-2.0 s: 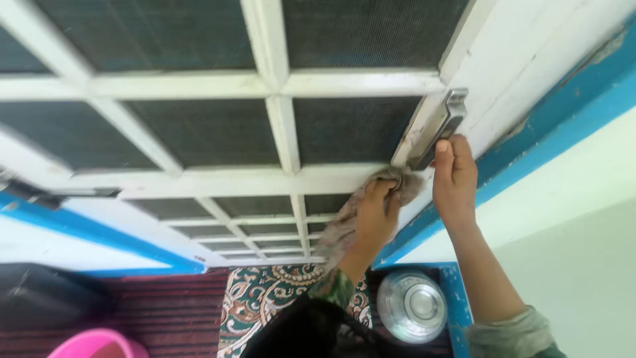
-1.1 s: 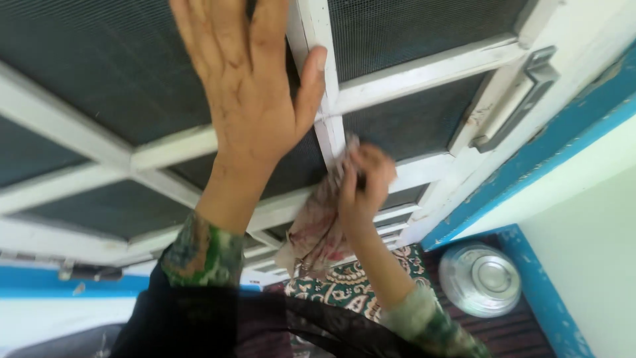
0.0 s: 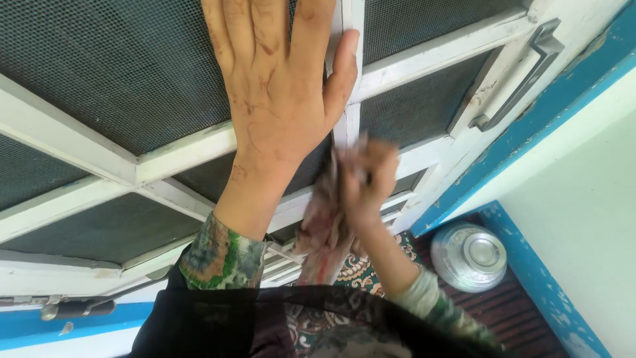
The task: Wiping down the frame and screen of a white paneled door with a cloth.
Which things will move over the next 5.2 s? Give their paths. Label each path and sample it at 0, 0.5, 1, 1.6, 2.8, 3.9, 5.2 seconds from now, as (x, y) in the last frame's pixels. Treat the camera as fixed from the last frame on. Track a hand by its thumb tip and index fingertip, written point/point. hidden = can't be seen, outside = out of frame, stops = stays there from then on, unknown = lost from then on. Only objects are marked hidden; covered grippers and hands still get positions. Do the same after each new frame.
pinkish-brown cleaning cloth: (324, 219) (392, 178) (367, 172) (438, 162) (368, 168) (421, 194) (582, 129)
left hand: (349, 36)/outside (342, 31)/outside (315, 20)/outside (310, 9)/outside (317, 6)/outside (384, 224)/(372, 212) (499, 172)/(492, 161)
right hand: (341, 158)/(353, 159) (338, 114)/(353, 114) (443, 53)/(454, 45) (447, 34)/(441, 34) (373, 101)/(379, 103) (500, 155)/(495, 139) outside

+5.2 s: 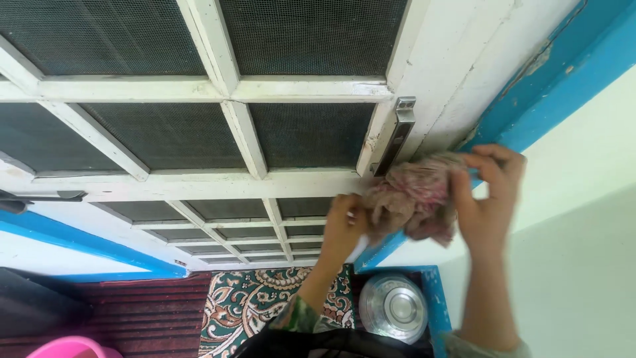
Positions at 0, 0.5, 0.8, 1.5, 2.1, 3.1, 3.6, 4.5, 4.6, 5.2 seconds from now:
pinkish-brown cleaning cloth: (412, 197) (399, 244) (376, 213) (365, 179) (380, 199) (364, 192) (391, 189) (371, 296) (363, 296) (305, 243)
left hand: (363, 212)/(361, 201) (373, 193)/(367, 162) (344, 154)/(351, 131) (323, 143)/(317, 134) (326, 200)/(321, 190) (341, 180)/(329, 174) (335, 203)/(328, 193) (356, 233)/(349, 216) (361, 269)/(352, 238) (285, 196)/(283, 192)
right hand: (465, 170)/(468, 157) (436, 177)/(457, 166) (408, 152)/(398, 140) (368, 204)/(401, 183) (405, 156)/(409, 131) (383, 207)/(391, 189) (411, 177)/(423, 161) (380, 281)/(374, 268) (372, 275)/(364, 256) (357, 248)/(347, 237)

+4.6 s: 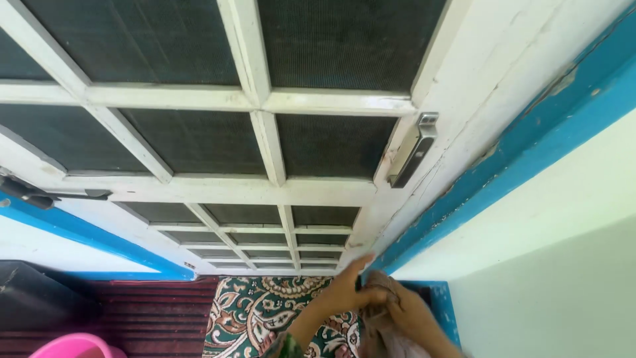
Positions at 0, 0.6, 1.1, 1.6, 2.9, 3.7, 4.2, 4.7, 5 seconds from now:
pinkish-brown cleaning cloth: (380, 318) (328, 264) (338, 185) (364, 133) (268, 170) (378, 161) (357, 161) (382, 145) (378, 158)
left hand: (379, 291)/(371, 258) (311, 215)/(309, 211) (255, 137)/(265, 118) (263, 101)/(276, 87) (273, 144)/(280, 147) (270, 163)/(291, 146) (293, 157)/(310, 149) (291, 159)/(305, 162) (273, 171)/(285, 176)
right hand: (388, 297)/(381, 276) (381, 274)/(370, 261) (362, 124)/(401, 128) (353, 112)/(393, 108) (278, 188)/(313, 173) (357, 132)/(383, 133) (417, 104)/(436, 110) (446, 109)/(433, 106) (450, 112)/(450, 117)

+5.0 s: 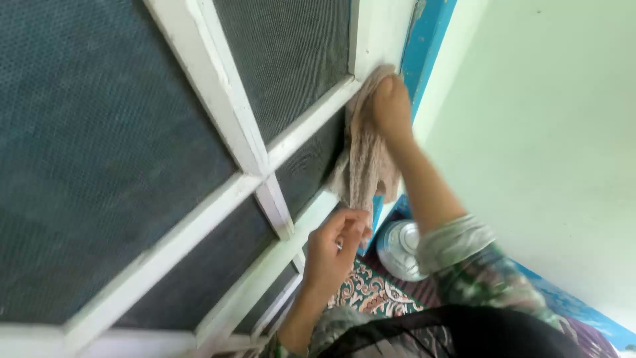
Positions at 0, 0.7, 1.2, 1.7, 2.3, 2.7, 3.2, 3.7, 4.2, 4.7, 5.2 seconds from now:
pinkish-brown cleaning cloth: (366, 149) (399, 192) (396, 163) (399, 184) (396, 150) (422, 108) (405, 136) (419, 148) (429, 129) (436, 171) (451, 178)
left hand: (361, 220)/(367, 215) (330, 250)/(332, 237) (342, 232)/(340, 217) (386, 223)/(372, 216) (401, 157)/(385, 155) (425, 120)/(412, 113) (405, 154)/(395, 149) (420, 101)/(404, 78) (436, 97)/(441, 66) (434, 167)/(419, 160) (464, 197)/(442, 180)
right hand: (388, 78)/(384, 83) (363, 171)/(362, 161) (363, 161)/(368, 146) (426, 166)/(416, 154) (384, 156)/(382, 151) (405, 116)/(404, 110) (401, 140)/(397, 137) (395, 125)/(395, 130) (425, 140)/(412, 136) (443, 150)/(436, 143) (459, 158)/(446, 169)

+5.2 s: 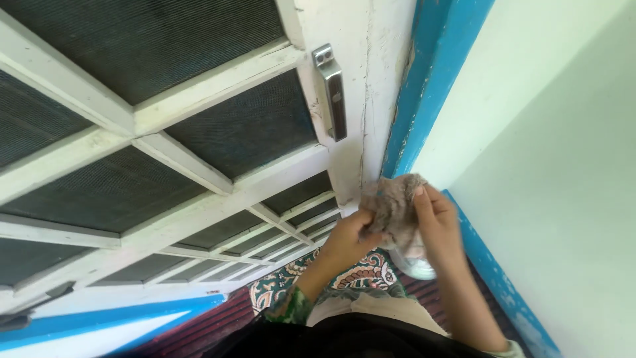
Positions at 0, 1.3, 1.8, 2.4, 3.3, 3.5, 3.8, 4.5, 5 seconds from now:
pinkish-brown cleaning cloth: (396, 211) (359, 181) (337, 226) (317, 247) (324, 203) (320, 216) (316, 232) (356, 179) (364, 110)
left hand: (389, 243)/(378, 209) (310, 198)/(292, 184) (336, 162)/(306, 122) (325, 165)/(306, 121) (291, 160)/(312, 123) (291, 161)/(312, 127) (310, 220)/(307, 201) (303, 179)/(288, 167) (288, 134)/(281, 112)
right hand: (425, 190)/(406, 196) (366, 167)/(370, 167) (353, 185)/(353, 184) (354, 189)/(352, 192) (378, 86)/(381, 102) unknown

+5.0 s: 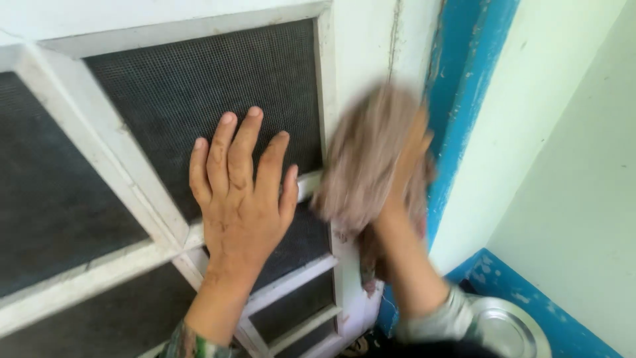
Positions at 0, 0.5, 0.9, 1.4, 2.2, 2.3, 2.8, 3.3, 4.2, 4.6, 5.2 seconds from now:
pinkish-brown cleaning cloth: (368, 164) (376, 165) (365, 175) (358, 130) (347, 225) (336, 261) (328, 327) (323, 276) (340, 287) (407, 298) (351, 273)
left hand: (293, 166)/(283, 137) (293, 149)/(282, 125) (290, 158)/(285, 135) (280, 153)/(284, 132) (286, 223)/(289, 199) (300, 275)/(296, 258) (316, 300)/(315, 301) (355, 247)/(356, 240) (376, 268)/(379, 255) (385, 285)/(384, 279) (312, 205)/(309, 182)
right hand: (358, 188)/(370, 177) (358, 201)/(373, 187) (357, 153)/(380, 127) (328, 202)/(340, 178) (338, 211)/(366, 185) (337, 252)/(355, 225) (352, 310)/(348, 288) (385, 297)/(376, 291) (402, 284)/(392, 279) (389, 289)/(393, 270) (359, 230)/(360, 228)

